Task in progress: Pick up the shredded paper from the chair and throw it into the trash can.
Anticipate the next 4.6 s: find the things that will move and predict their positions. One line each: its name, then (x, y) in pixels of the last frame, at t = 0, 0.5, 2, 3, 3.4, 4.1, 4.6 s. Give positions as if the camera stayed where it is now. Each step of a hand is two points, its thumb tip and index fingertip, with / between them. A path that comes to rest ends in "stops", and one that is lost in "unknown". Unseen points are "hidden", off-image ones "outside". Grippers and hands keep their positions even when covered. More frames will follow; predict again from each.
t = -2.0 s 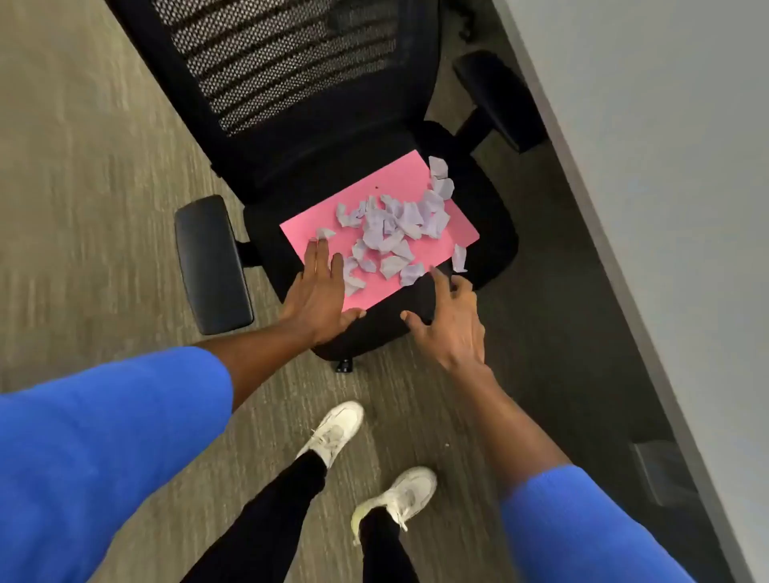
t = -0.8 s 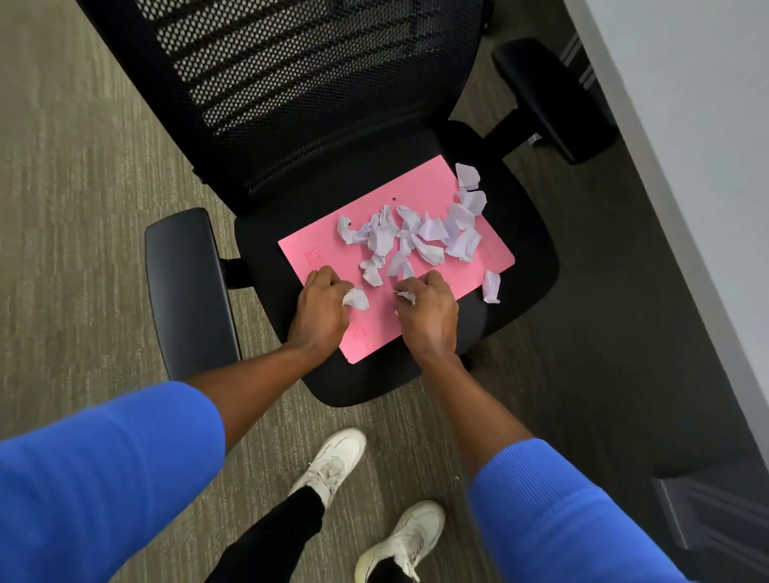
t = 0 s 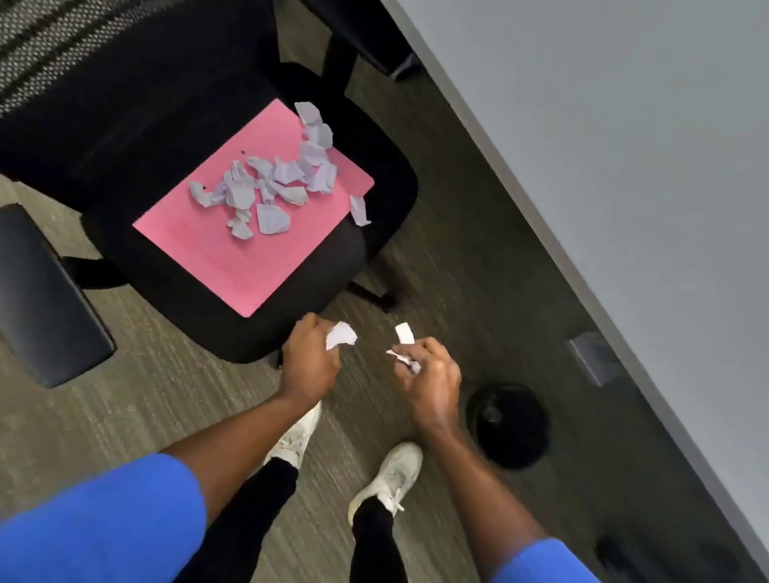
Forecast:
handful of white paper scraps: (340, 335) (481, 420) hidden hidden hidden hidden hidden
handful of white paper scraps: (406, 353) (519, 440) hidden hidden hidden hidden hidden
handful of white paper scraps: (240, 209) (240, 209) (240, 209) (240, 209) (247, 202) (238, 207) (255, 231)
handful of white paper scraps: (296, 180) (296, 180) (296, 180) (296, 180) (296, 180) (277, 175) (288, 197)
left hand: (328, 350)/(337, 331) (476, 424)/(477, 418) (451, 411)/(444, 408) (287, 213)/(198, 169) (264, 213)/(228, 176) (234, 220)/(229, 205) (252, 241)/(247, 229)
right hand: (397, 364)/(392, 349) (508, 435)/(507, 428) (491, 425)/(501, 419) (342, 223)/(350, 189) (336, 206)/(332, 170) (258, 192)/(285, 167) (296, 213)/(298, 211)

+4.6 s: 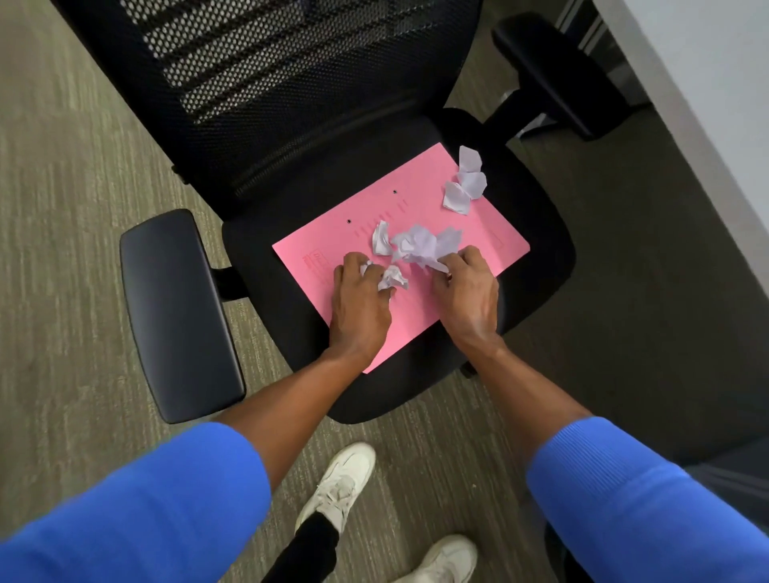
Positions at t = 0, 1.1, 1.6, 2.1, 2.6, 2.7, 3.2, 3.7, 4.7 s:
handful of white paper scraps: (389, 278) (492, 393) (601, 491) (656, 582) (631, 569) (626, 565) hidden hidden hidden
handful of white paper scraps: (430, 248) (573, 374) (669, 546) outside outside hidden hidden hidden hidden
handful of white paper scraps: (384, 239) (384, 239) (384, 239) (384, 239) (384, 239) (384, 239) (384, 239) (384, 239) (431, 239)
left hand: (387, 288)/(383, 274) (489, 406)/(486, 392) (581, 506)/(586, 493) outside/(643, 566) (629, 581)/(619, 553) (621, 576)/(617, 558) (622, 571)/(598, 549) (533, 444)/(528, 452) (431, 254)/(431, 234)
right hand: (441, 269)/(441, 265) (581, 405)/(587, 397) outside outside outside outside (650, 580)/(656, 570) (576, 437)/(587, 413) (442, 204)/(460, 146)

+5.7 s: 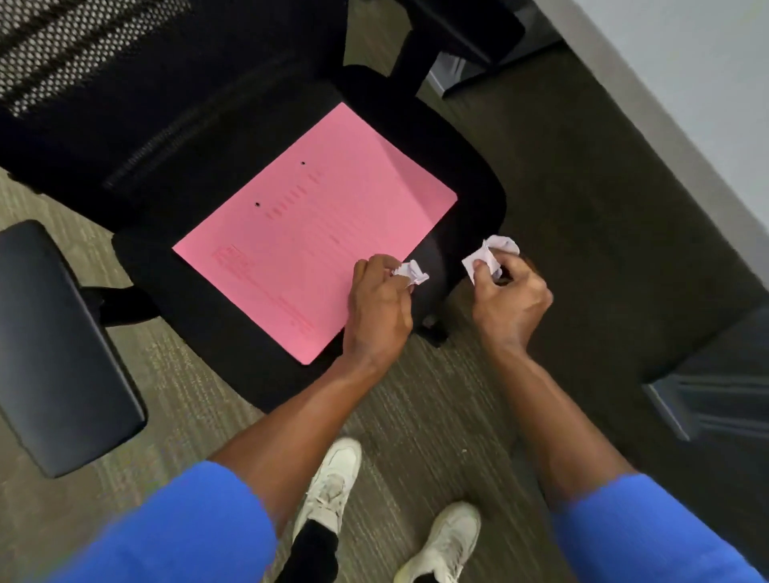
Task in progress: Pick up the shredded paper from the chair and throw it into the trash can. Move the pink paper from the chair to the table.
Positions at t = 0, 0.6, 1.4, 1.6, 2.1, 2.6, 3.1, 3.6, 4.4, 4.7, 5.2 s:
pink paper folder: (318, 228) (318, 228) (318, 228) (318, 228) (318, 228) (318, 228) (318, 228) (318, 228) (336, 247) (363, 276) (421, 339)
handful of white paper scraps: (410, 273) (518, 435) (593, 485) (594, 483) hidden hidden hidden hidden hidden hidden hidden
handful of white paper scraps: (488, 257) (587, 475) (617, 533) (620, 525) hidden hidden hidden hidden hidden hidden hidden
left hand: (400, 288)/(404, 285) (518, 448)/(528, 435) (615, 500)/(596, 498) (624, 512)/(600, 498) (623, 513)/(584, 512) (517, 459)/(511, 462) (438, 344)/(428, 352) (331, 245)/(333, 264) (262, 253)/(215, 234) (287, 304)/(265, 292) (333, 407)/(305, 380)
right hand: (485, 263)/(491, 251) (588, 482)/(592, 469) (619, 540)/(625, 542) (620, 530)/(638, 526) (598, 520)/(631, 515) (541, 469)/(558, 448) (452, 366)/(472, 341) (382, 304)/(403, 291) (366, 322)/(396, 301) (409, 362)/(433, 333) (505, 469)/(526, 434)

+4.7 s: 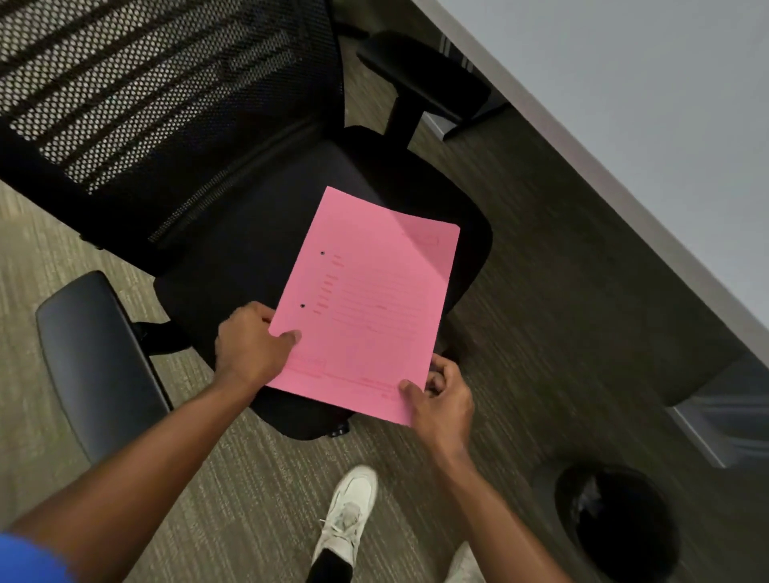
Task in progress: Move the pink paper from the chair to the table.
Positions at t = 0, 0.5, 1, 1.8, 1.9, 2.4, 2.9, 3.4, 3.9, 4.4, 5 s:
pink paper folder: (364, 307) (416, 361) (605, 401) outside outside outside outside outside outside outside outside
left hand: (296, 333)/(278, 323) (332, 420)/(308, 396) (466, 493)/(454, 451) outside outside outside outside outside outside outside outside
right hand: (404, 382)/(425, 355) (487, 476)/(503, 441) outside outside outside outside outside outside outside outside outside

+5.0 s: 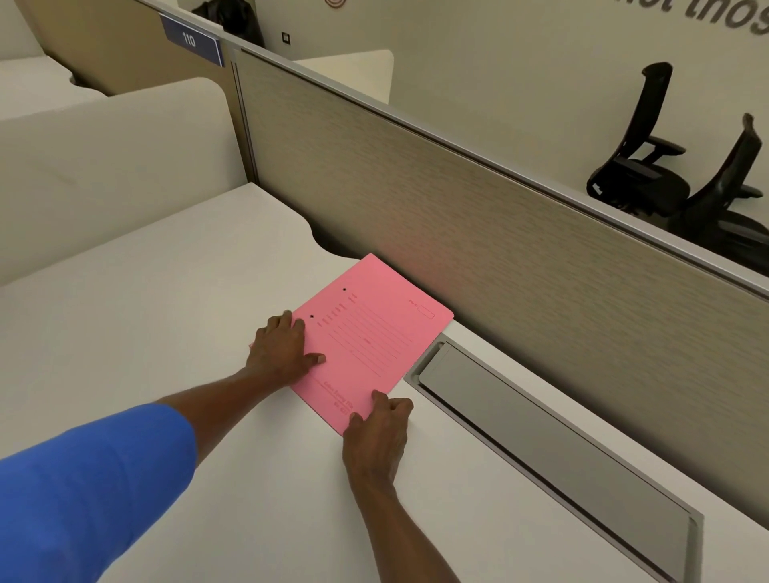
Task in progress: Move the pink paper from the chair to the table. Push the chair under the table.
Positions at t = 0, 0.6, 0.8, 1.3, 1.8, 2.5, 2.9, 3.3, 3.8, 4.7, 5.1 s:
left hand: (325, 356)/(299, 330) (321, 353)/(294, 317) (296, 388)/(282, 362) (141, 571)/outside outside outside unknown
right hand: (358, 415)/(377, 392) (360, 417)/(377, 394) (363, 439)/(376, 413) outside/(339, 560) outside outside unknown

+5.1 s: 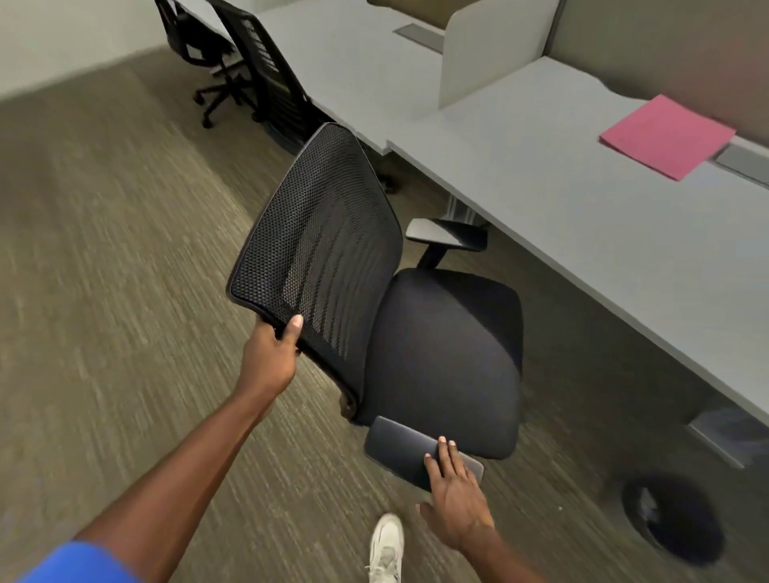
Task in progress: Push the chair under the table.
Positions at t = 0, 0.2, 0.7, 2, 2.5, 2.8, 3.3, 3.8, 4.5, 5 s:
black mesh-back office chair: (379, 325) (375, 334) (377, 365) (403, 383) (409, 380) (428, 375) (488, 368) (534, 361) (559, 340) (569, 333)
left hand: (296, 314)/(291, 309) (309, 356)/(307, 348) (275, 431)/(284, 422) (312, 293)/(302, 290) (328, 276)/(320, 277) (358, 267)/(349, 264) (444, 261)/(432, 261) (518, 245)/(504, 247) (557, 219)/(540, 222) (571, 211)/(554, 215)
right hand: (421, 497)/(429, 449) (431, 501)/(440, 454) (341, 500)/(389, 417) (401, 451)/(461, 439) (409, 432)/(469, 423) (436, 418)/(496, 412) (551, 404)/(610, 398) (641, 379)/(698, 374) (687, 335)/(734, 344) (714, 317)/(747, 337)

